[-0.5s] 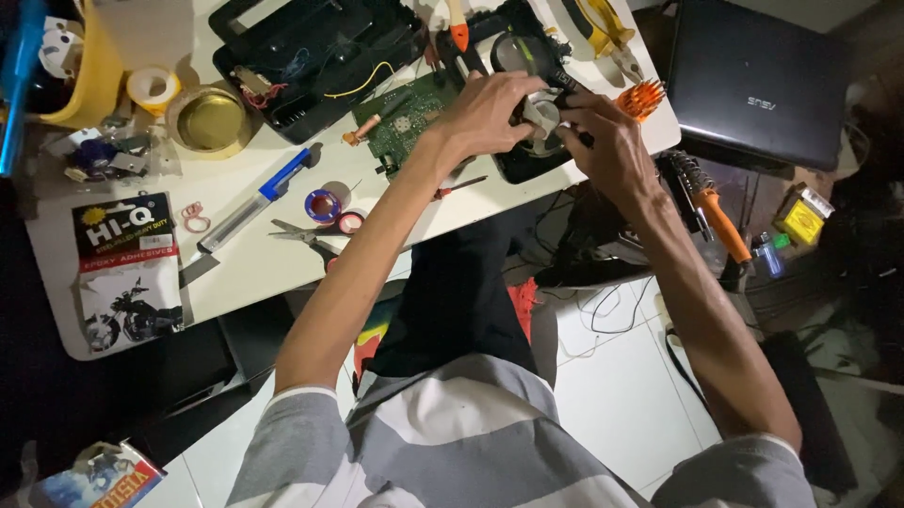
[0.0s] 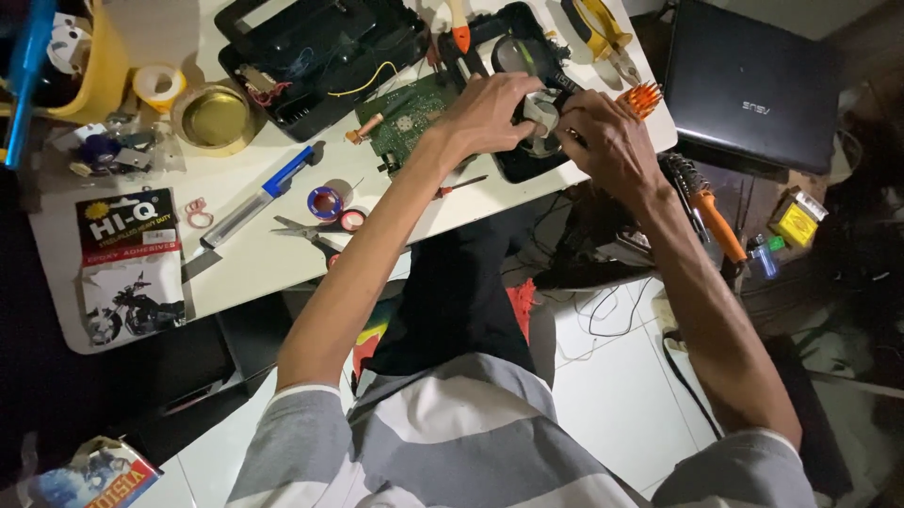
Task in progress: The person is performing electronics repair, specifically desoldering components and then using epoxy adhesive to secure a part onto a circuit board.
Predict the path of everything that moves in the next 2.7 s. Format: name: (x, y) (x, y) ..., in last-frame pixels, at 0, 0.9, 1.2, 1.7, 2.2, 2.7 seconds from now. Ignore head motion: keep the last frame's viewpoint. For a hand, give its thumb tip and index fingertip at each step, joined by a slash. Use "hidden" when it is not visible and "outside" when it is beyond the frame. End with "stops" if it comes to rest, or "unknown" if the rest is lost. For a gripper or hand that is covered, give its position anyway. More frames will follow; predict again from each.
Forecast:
left hand: (521, 126)/(540, 89) (512, 123)/(542, 96) (515, 122)/(543, 78) (513, 113)/(546, 82) (541, 118)/(542, 85) (544, 103)/(531, 105)
right hand: (561, 134)/(564, 133) (550, 136)/(557, 120) (544, 137)/(550, 132) (536, 145)/(551, 138) (562, 121)/(556, 107) (562, 83)/(562, 59)

